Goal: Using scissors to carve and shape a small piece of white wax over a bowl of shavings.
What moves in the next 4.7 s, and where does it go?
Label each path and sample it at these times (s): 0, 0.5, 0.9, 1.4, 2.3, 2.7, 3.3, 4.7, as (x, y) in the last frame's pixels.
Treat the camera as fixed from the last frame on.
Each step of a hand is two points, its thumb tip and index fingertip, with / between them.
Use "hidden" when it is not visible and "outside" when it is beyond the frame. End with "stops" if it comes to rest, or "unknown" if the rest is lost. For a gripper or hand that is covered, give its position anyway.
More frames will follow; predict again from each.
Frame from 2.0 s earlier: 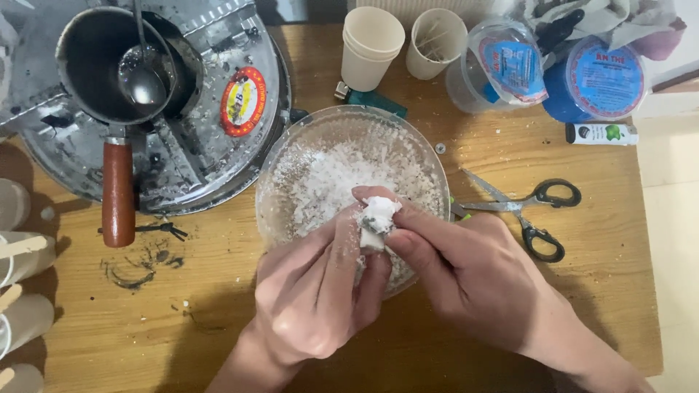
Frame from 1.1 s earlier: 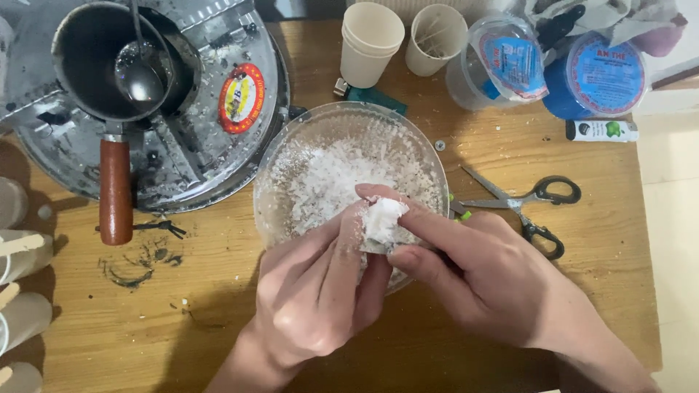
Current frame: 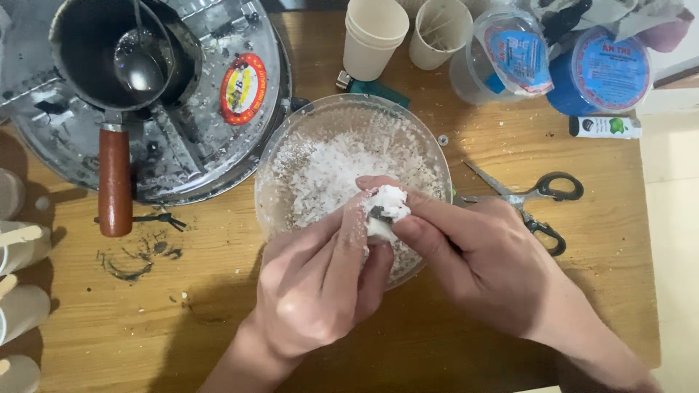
small white wax piece: (383, 214) (378, 216) (381, 209) (382, 222) (379, 219) (377, 208) (330, 208) (370, 242)
thin metal cutter blade: (384, 217) (395, 202) (395, 217) (389, 207) (388, 208) (398, 185) (389, 202) (386, 242)
left hand: (383, 235)/(356, 197) (383, 235)/(360, 199) (377, 232)/(358, 203) (384, 237)/(367, 214) (386, 237)/(363, 208) (369, 227)/(352, 198) (335, 232)/(311, 200) (370, 255)/(333, 297)
right hand: (400, 227)/(371, 196) (416, 217)/(380, 165) (409, 232)/(380, 168) (409, 223)/(378, 187) (402, 219)/(412, 234) (416, 205)/(420, 227) (408, 184)/(417, 168) (403, 251)/(379, 198)

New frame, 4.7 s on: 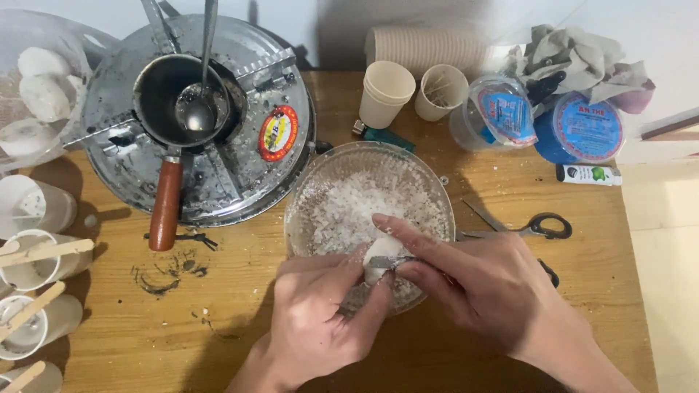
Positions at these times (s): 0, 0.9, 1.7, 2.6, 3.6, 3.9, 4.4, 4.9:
small white wax piece: (381, 259) (383, 258) (382, 259) (384, 255) (383, 237) stops
thin metal cutter blade: (393, 261) (393, 261) (387, 255) (391, 241) (396, 249) (392, 253) (385, 260) (383, 247)
left hand: (380, 269)/(348, 305) (383, 268)/(360, 295) (383, 268)/(373, 267) (387, 261)/(373, 241) (378, 252)/(364, 228) (381, 255)/(366, 230) (372, 254)/(364, 227) (378, 253)/(366, 230)
right hand: (408, 270)/(388, 223) (412, 268)/(388, 227) (411, 264)/(391, 227) (414, 254)/(391, 224) (407, 265)/(391, 210) (407, 262)/(394, 217) (403, 269)/(387, 211) (404, 257)/(394, 221)

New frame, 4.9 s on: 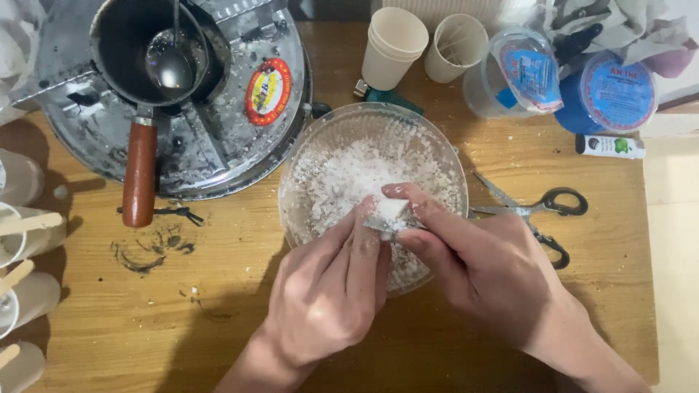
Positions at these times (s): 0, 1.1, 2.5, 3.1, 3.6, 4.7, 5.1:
right hand: (413, 238)/(401, 197) (415, 238)/(398, 196) (411, 242)/(397, 192) (408, 249)/(399, 190) (408, 254)/(399, 186) (403, 254)/(391, 184) (407, 237)/(401, 192)

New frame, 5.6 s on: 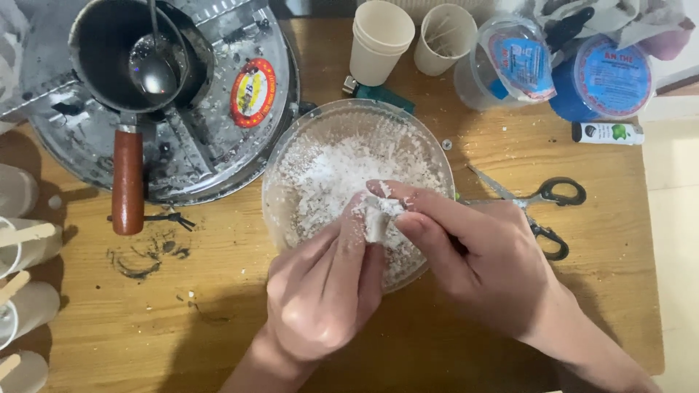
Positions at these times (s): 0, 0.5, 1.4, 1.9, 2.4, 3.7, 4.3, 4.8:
small white wax piece: (377, 222) (382, 217) (366, 205) (383, 192) (391, 190) (384, 218) (392, 228) (388, 224)
thin metal cutter blade: (384, 206) (398, 210) (382, 233) (401, 206) (409, 204) (398, 227) (405, 225) (407, 227)
left hand: (379, 231)/(363, 207) (396, 245)/(386, 249) (368, 232)/(358, 185) (389, 234)/(374, 192) (402, 225)/(392, 166) (392, 238)/(374, 204) (390, 242)/(379, 210) (390, 241)/(378, 208)
right hand: (408, 230)/(387, 196) (404, 231)/(383, 178) (393, 247)/(383, 176) (412, 219)/(396, 163) (425, 210)/(397, 163) (408, 239)/(386, 181) (419, 236)/(390, 191) (414, 245)/(390, 187)

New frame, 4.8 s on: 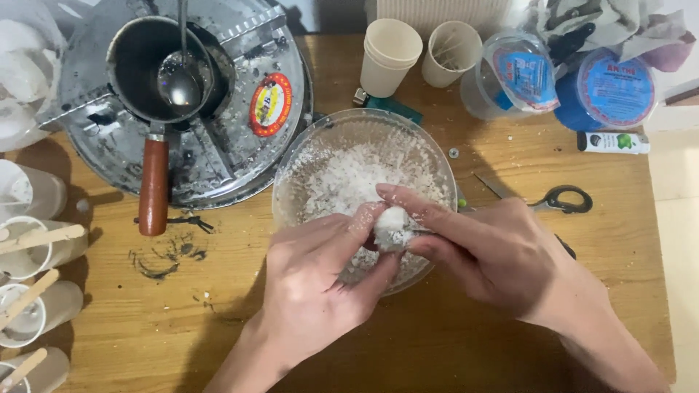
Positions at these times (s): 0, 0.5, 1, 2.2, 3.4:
thin metal cutter blade: (410, 231) (402, 235) (407, 233) (393, 242) (390, 234)
left hand: (393, 245)/(382, 213) (392, 243)/(380, 209) (388, 242)/(379, 213) (389, 242)/(372, 211) (396, 241)/(380, 232)

